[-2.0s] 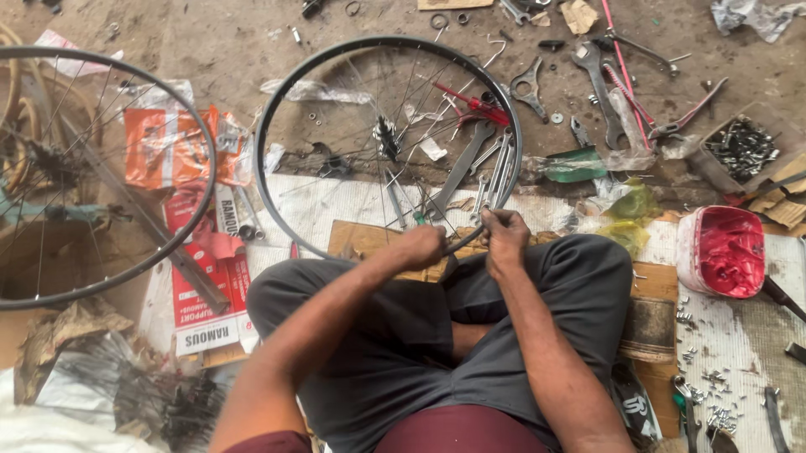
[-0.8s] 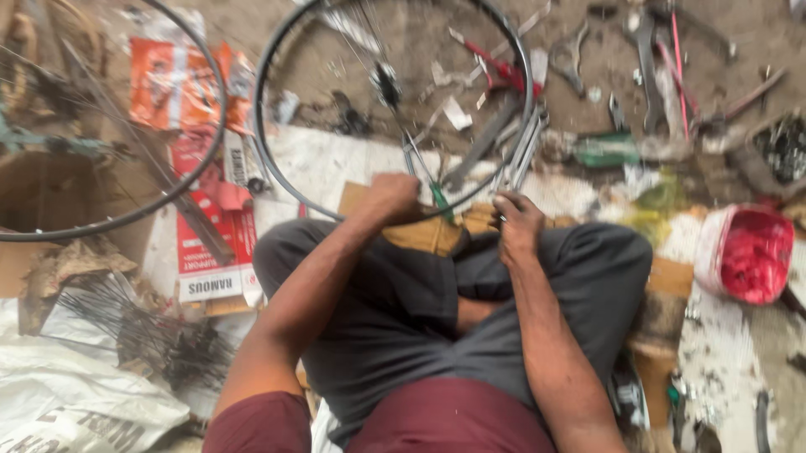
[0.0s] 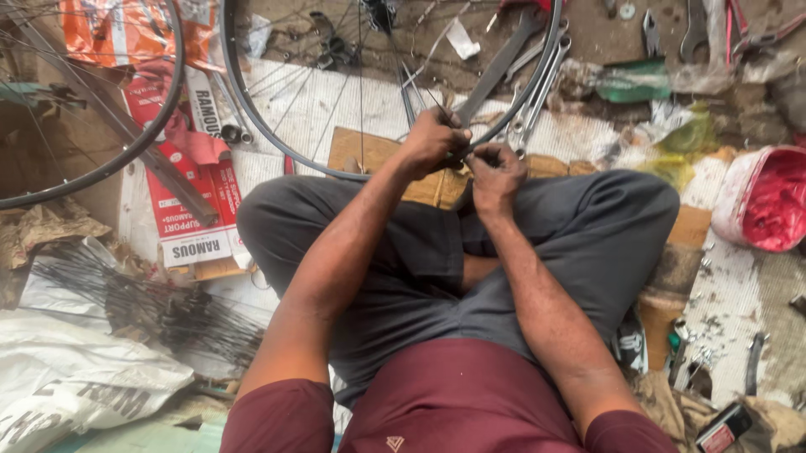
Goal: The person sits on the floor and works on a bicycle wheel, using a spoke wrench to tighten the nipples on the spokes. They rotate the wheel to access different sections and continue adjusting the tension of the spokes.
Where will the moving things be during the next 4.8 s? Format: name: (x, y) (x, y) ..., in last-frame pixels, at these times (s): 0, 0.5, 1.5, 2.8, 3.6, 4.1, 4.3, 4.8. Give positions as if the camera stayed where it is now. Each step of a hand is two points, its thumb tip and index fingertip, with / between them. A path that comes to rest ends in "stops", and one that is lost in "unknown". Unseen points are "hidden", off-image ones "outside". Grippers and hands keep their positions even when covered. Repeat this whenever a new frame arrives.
bicycle wheel with dark grey rim: (388, 23) (381, 14) (387, 11) (393, 28) (390, 21) (378, 20) (375, 15) (373, 14)
left hand: (468, 131)/(457, 126) (468, 129)/(458, 123) (471, 138)/(464, 146) (475, 141)/(461, 151) (437, 133)/(418, 129) outside outside outside
right hand: (471, 155)/(476, 152) (469, 154)/(474, 153) (475, 156)/(478, 150) (550, 134)/(550, 123) (526, 122)/(531, 122) (503, 114)/(507, 115) stops

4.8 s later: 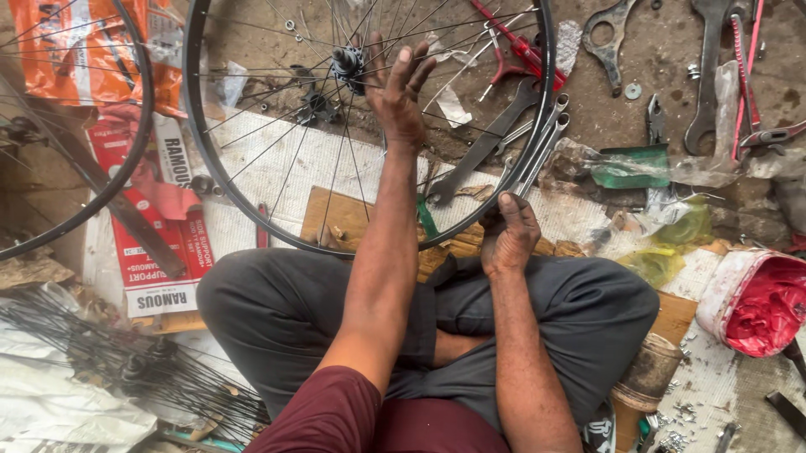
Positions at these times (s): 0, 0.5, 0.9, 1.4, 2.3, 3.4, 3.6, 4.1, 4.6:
bicycle wheel with dark grey rim: (368, 78) (365, 82) (371, 87) (378, 96) (376, 91) (394, 108) (394, 104) (385, 110) (361, 85)
left hand: (405, 55)/(374, 30) (403, 88)/(412, 92) (406, 148)/(413, 144) (392, 152)/(394, 157) (404, 98)/(394, 92) (451, 201)/(445, 201) (454, 196)/(443, 191) (461, 209)/(455, 203) (470, 197)/(458, 187)
right hand: (506, 198)/(507, 196) (499, 201)/(504, 200) (505, 200)/(508, 201) (506, 205)/(508, 202) (498, 204)/(504, 200) (517, 200)/(520, 192) (520, 197)/(523, 189) (479, 231)/(484, 222) (462, 228)/(470, 225)

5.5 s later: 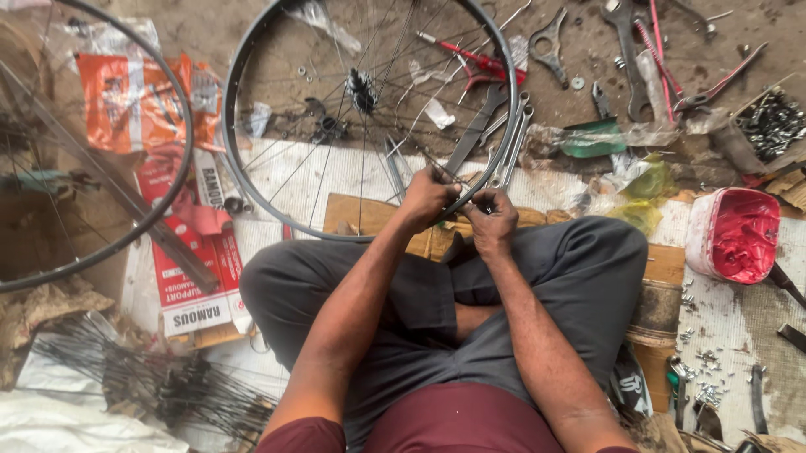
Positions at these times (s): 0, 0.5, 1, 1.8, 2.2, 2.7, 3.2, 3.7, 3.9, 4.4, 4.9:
bicycle wheel with dark grey rim: (370, 103) (379, 107) (380, 105) (379, 105) (379, 108) (387, 113) (389, 115) (392, 104) (392, 103) (378, 103) (371, 108)
handful of small silver spoke nipples: hidden hidden hidden hidden (530, 201) (531, 199) (532, 197) (538, 174) (537, 172) hidden hidden
left hand: (460, 184)/(449, 183) (458, 198)/(458, 193) (468, 190)/(452, 199) (470, 193)/(462, 198) (466, 194)/(462, 202) (473, 196)/(457, 214) (468, 203)/(470, 208) (436, 211)/(418, 207) (441, 200)/(424, 196) (452, 196)/(443, 195) (454, 200)/(443, 192)
right hand: (464, 204)/(475, 201) (464, 206)/(471, 203) (467, 207)/(471, 202) (471, 208)/(474, 203) (529, 186)/(530, 177) (541, 181)/(539, 171) (538, 183)/(538, 174) (570, 165)/(541, 156) (558, 161)/(537, 150) (507, 176)/(511, 174) (494, 187)/(497, 183)

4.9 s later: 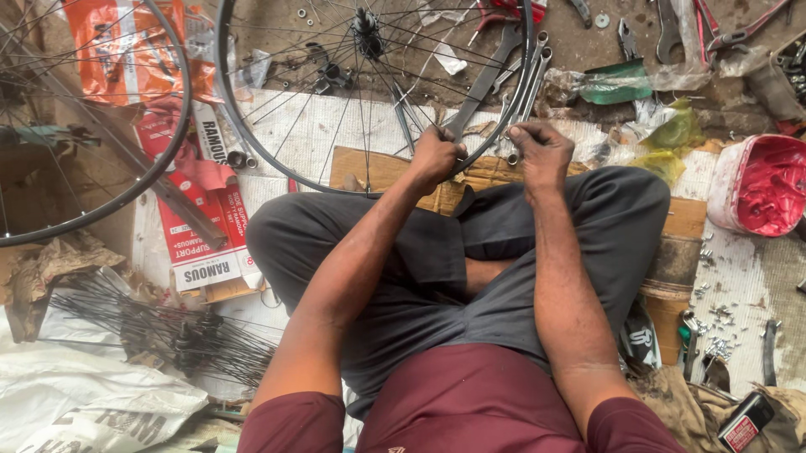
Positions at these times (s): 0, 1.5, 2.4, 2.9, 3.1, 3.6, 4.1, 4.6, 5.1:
bicycle wheel with dark grey rim: (374, 45) (386, 47) (381, 47) (384, 44) (383, 51) (391, 51) (383, 49) (382, 30) (359, 37)
left hand: (466, 148)/(453, 139) (474, 142)/(450, 132) (477, 148)/(466, 153) (477, 145)/(469, 150) (483, 144)/(468, 153) (482, 147)/(476, 151) (468, 153)/(461, 152) (432, 54)/(422, 56) (400, 18)/(394, 19)
right hand: (510, 131)/(513, 126) (480, 161)/(489, 160) (547, 137)/(546, 126) (553, 126)/(549, 118) (537, 130)/(535, 122) (575, 136)/(576, 119) (554, 115)/(552, 116) (512, 117)/(515, 117) (483, 138)/(490, 141)

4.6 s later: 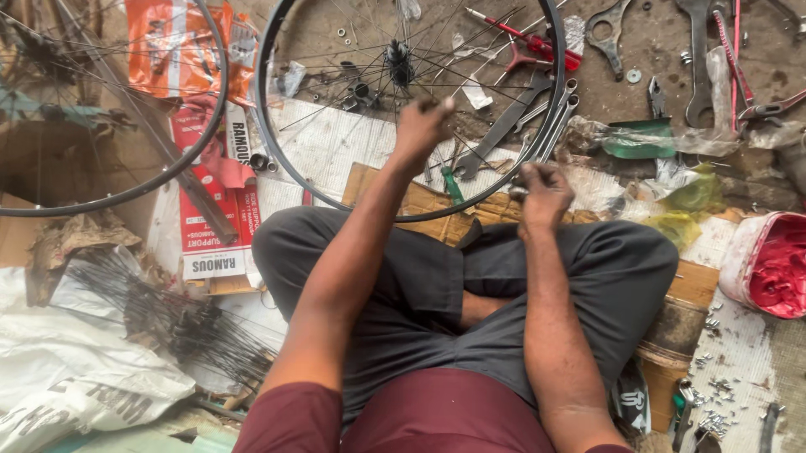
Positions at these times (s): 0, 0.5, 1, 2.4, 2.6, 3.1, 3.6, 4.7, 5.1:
bicycle wheel with dark grey rim: (409, 73) (386, 76) (410, 66) (412, 88) (402, 92) (392, 99) (396, 82) stops
left hand: (455, 101)/(444, 100) (427, 62)/(421, 61) (424, 66)/(442, 60) (480, 168)/(478, 178) (479, 166)/(475, 179) (485, 165)/(479, 173) (491, 166)/(486, 183) (489, 173)/(486, 190) (487, 172)/(465, 167)
right hand: (526, 168)/(529, 167) (496, 183)/(502, 186) (477, 193)/(484, 197) (498, 194)/(498, 190) (509, 192)/(506, 182) (495, 192)/(497, 186) (487, 195)/(491, 193) stops

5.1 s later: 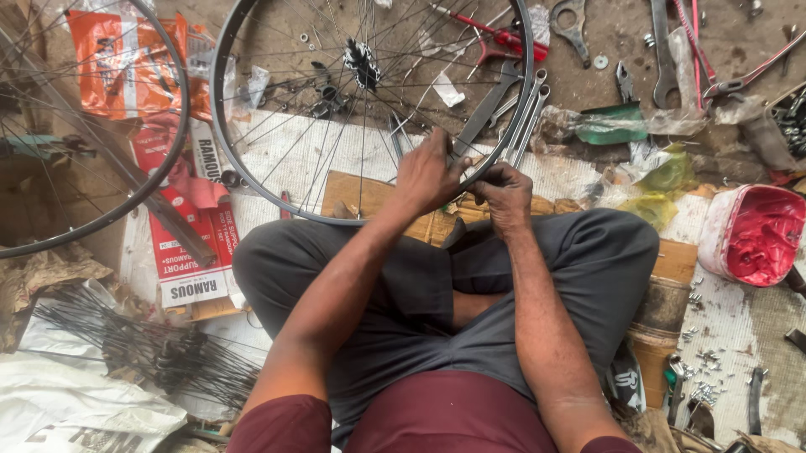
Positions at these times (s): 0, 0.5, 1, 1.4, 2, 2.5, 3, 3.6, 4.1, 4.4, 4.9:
bicycle wheel with dark grey rim: (370, 70) (382, 78) (379, 82) (393, 83) (379, 73) stops
left hand: (469, 160)/(447, 155) (478, 169)/(476, 169) (483, 167)/(474, 175) (487, 165)/(473, 179) (475, 169)/(473, 168) (487, 159)/(474, 167) (491, 156)/(485, 168) (493, 177)/(485, 171) stops
right hand: (471, 183)/(477, 178) (476, 184)/(485, 179) (479, 185)/(484, 175) (491, 187)/(492, 180) (479, 182)/(485, 174) (494, 175)/(494, 165) (503, 173)/(507, 161) (436, 112)/(432, 103) (441, 89)/(435, 82) (433, 111)/(425, 69) (433, 72)/(412, 62)

